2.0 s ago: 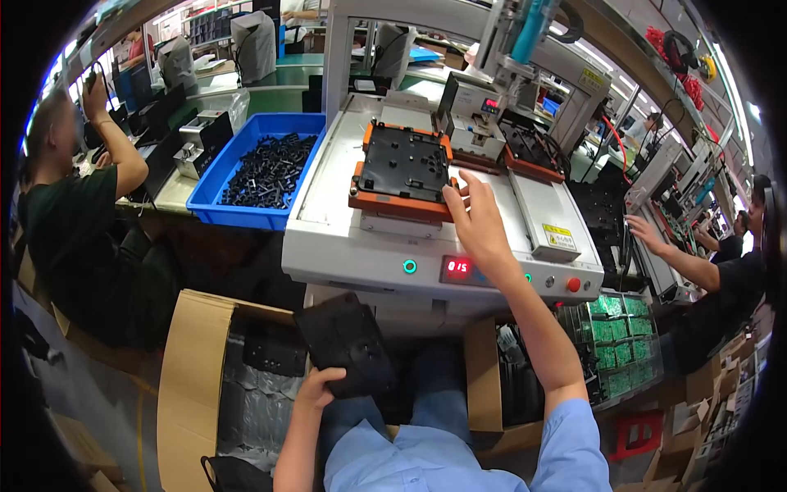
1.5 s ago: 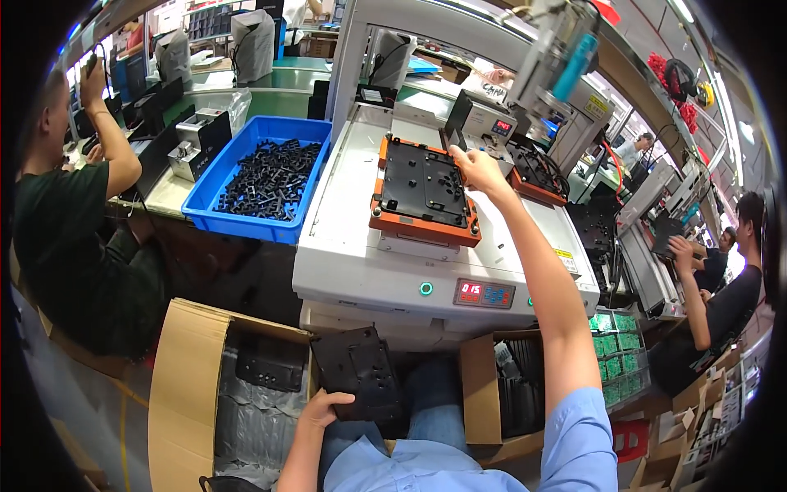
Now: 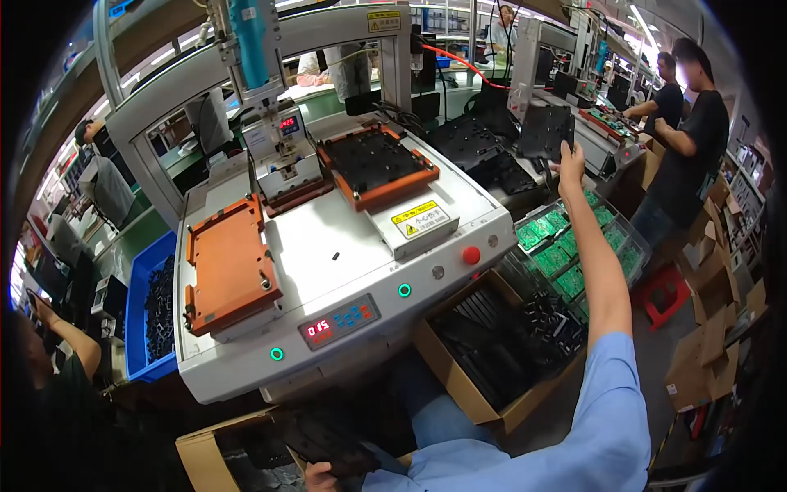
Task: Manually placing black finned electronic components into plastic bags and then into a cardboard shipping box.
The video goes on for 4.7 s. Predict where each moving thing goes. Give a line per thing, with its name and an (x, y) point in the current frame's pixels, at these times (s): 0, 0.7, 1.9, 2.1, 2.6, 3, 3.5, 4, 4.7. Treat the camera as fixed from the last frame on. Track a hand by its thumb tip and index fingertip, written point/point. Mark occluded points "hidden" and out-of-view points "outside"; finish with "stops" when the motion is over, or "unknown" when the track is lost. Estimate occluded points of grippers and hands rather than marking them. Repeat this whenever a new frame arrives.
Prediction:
black finned housing panel: (546, 132) (484, 152) hidden hidden hidden hidden hidden hidden hidden
black finned housing panel: (330, 443) (350, 424) (219, 256) (226, 257) (222, 249) stops
left hand: (327, 463)/(320, 437) (358, 458)/(357, 433) (296, 431)/(299, 413) (291, 430)/(295, 412) (279, 435)/(283, 415) (272, 454)/(258, 456) (259, 449)/(257, 454) (261, 469)/(264, 467) (261, 466)/(265, 451)
right hand: (564, 140)/(568, 140) (533, 143)/(528, 140) (255, 195)/(266, 201) (262, 209)/(276, 211) (298, 244)/(304, 239) (461, 335)/(459, 332) (456, 341)/(453, 337) (283, 283)/(286, 267) (263, 193)/(276, 190)

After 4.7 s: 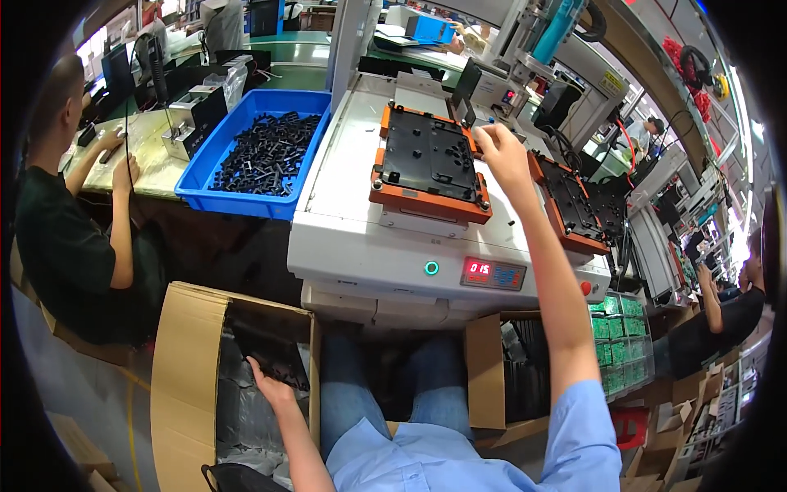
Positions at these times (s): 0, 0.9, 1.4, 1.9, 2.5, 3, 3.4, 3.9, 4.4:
black finned housing panel: (273, 357) (277, 358) (277, 376) (399, 407) (432, 410) (439, 406) (435, 398) (458, 387) (449, 383)
small black button strip: hidden hidden hidden hidden hidden hidden (588, 376) (494, 368) (482, 375)
left hand: (247, 359)/(259, 346) (250, 358)/(262, 343) (269, 355)/(283, 336) (422, 385)/(448, 398) (435, 392)/(452, 391) (421, 406)/(418, 391) (413, 394)/(413, 381) (442, 394)/(436, 377) (438, 393)/(430, 376)
right hand: (477, 132)/(480, 137) (477, 137)/(484, 146) (418, 297)/(433, 269) (433, 364)/(424, 364) (456, 366)/(446, 372) (552, 360)/(553, 351) (592, 382)/(593, 375) (505, 378)/(509, 370) (484, 382)/(490, 374)

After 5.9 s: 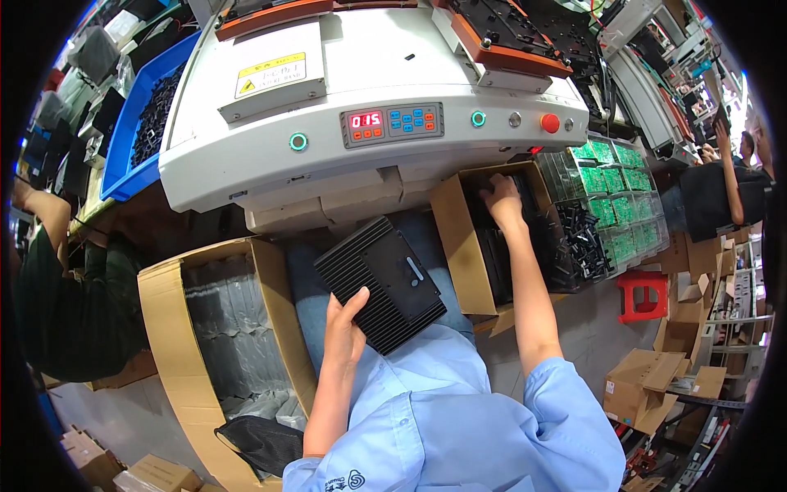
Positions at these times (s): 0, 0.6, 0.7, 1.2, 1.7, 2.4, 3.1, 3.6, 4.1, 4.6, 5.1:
black finned housing panel: (380, 284) (391, 278) (389, 279) (380, 280) (368, 306) (303, 289) (303, 301) (302, 294) (289, 297) (273, 296) (287, 303)
black finned housing panel: (507, 26) (507, 26) (507, 26) (507, 26) (507, 26) (507, 26) (507, 26) (499, 22) (509, 5) (636, 79) (559, 57)
smooth black cover plate: (494, 197) (449, 236) (410, 243) (404, 258) (390, 303) (319, 282) (315, 295) (311, 291) (299, 291) (283, 298) (302, 304)
left hand: (362, 290)/(359, 272) (374, 284)/(370, 266) (379, 282)/(376, 264) (370, 279)/(372, 261) (334, 273)/(362, 274) (280, 281)/(281, 266) (274, 289)/(279, 277) (271, 287)/(277, 275) (266, 287)/(279, 283) (256, 291)/(268, 288) (267, 292)/(281, 284)
right hand: (484, 192)/(495, 180) (448, 239)/(447, 208) (418, 251)/(415, 217) (392, 271)/(397, 231) (421, 336)/(385, 311) (564, 52)/(556, 56) outside/(516, 11) (517, 10)/(534, 35) (543, 15)/(540, 20) (640, 99)/(637, 100) (597, 88)/(593, 90)

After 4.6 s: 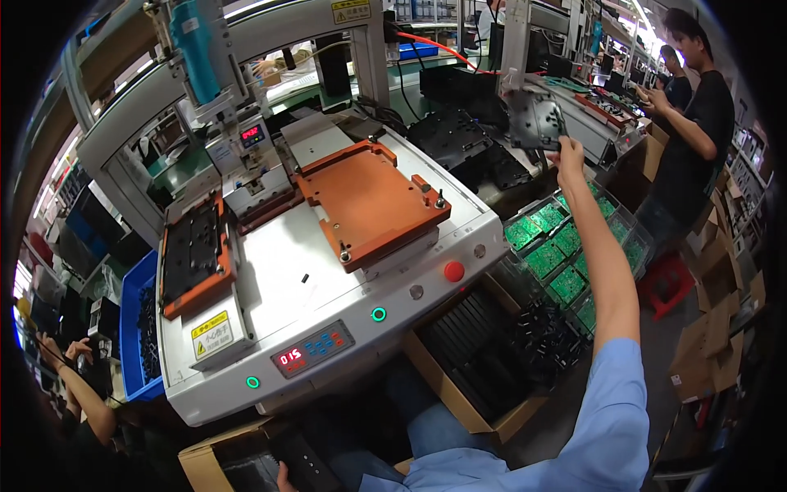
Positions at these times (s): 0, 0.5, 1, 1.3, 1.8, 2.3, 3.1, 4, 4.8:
black finned housing panel: (303, 461) (314, 466) (365, 445) (361, 474) (284, 276) (354, 190) stops
black finned housing panel: (536, 119) (466, 142) hidden hidden hidden hidden hidden hidden hidden
smooth black cover plate: (310, 462) (323, 466) (381, 435) (378, 472) hidden hidden hidden hidden hidden
left hand: (284, 462)/(295, 457) (290, 463)/(301, 455) (323, 433)/(338, 425) (307, 443)/(353, 440) (285, 454)/(324, 449) (287, 450)/(301, 442) (289, 450)/(302, 442) (293, 446)/(307, 439) (291, 442)/(306, 434)
right hand: (551, 134)/(550, 136) (512, 149)/(511, 152) (438, 381)/(411, 387) (393, 463)/(368, 465) (429, 165)/(419, 171) (406, 139)/(414, 155) (385, 126)/(403, 118) (400, 114)/(409, 117) (445, 153)/(461, 153)

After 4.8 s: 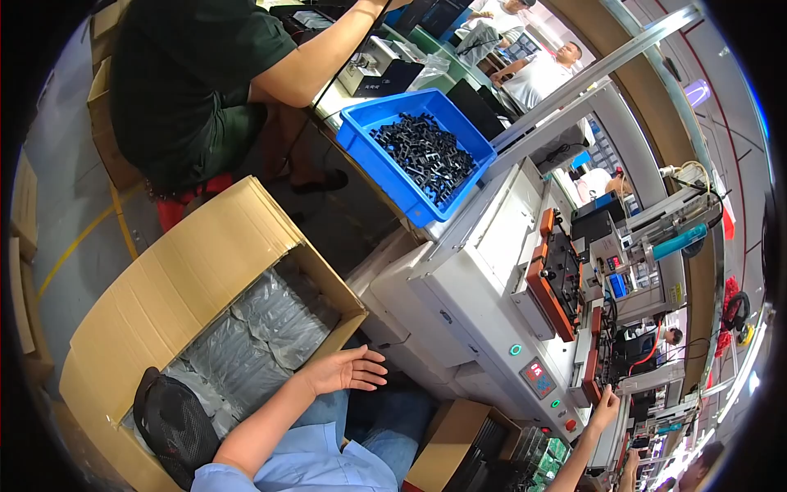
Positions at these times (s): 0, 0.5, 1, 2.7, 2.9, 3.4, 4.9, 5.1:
left hand: (362, 346)/(381, 361) (362, 347)/(380, 360) (361, 346)/(381, 361) (351, 339)/(372, 350) (344, 334)/(367, 342) (256, 331)/(243, 314) (291, 343)/(292, 312) (297, 338)/(296, 308)
right hand: (610, 386)/(607, 392) (611, 398)/(604, 398) (610, 398)/(607, 395) (377, 432)/(378, 429) (354, 426)/(359, 427) (353, 419)/(355, 418) stops

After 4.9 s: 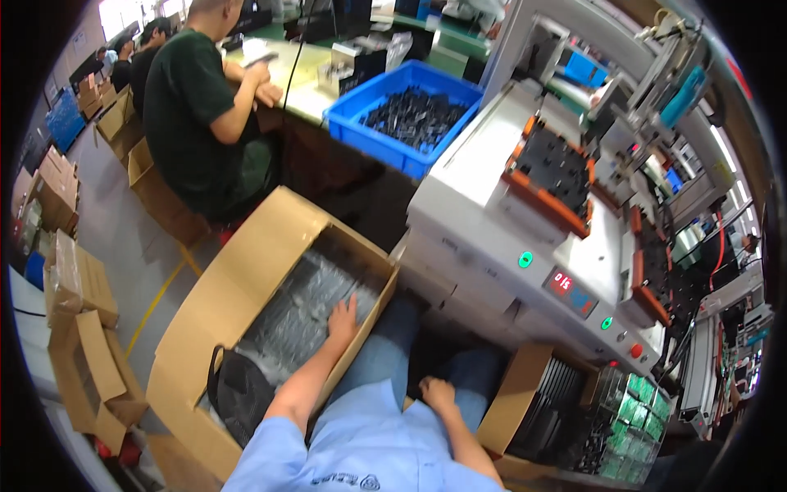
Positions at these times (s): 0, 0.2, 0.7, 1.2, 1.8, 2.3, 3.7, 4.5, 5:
black panel in plastic bag: hidden hidden hidden hidden (356, 293) (356, 286) (296, 331) (302, 337) (301, 341)
black panel in plastic bag: hidden hidden hidden hidden (370, 295) (369, 289) (330, 335) (358, 351) (364, 358)
left hand: (358, 323)/(353, 293) (360, 316)/(352, 288) (351, 321)/(348, 295) (359, 321)/(348, 292) (364, 316)/(361, 285) (351, 315)/(343, 279) (275, 322)/(299, 325) (338, 339)/(331, 328) (332, 326)/(330, 308)
right hand: (423, 384)/(424, 383) (424, 381)/(425, 381) (424, 385)/(425, 384) (423, 382)/(423, 381) (423, 382)/(423, 382) (424, 382)/(424, 381) (326, 345)/(342, 317) (370, 360)/(370, 342) (372, 376)/(382, 351)

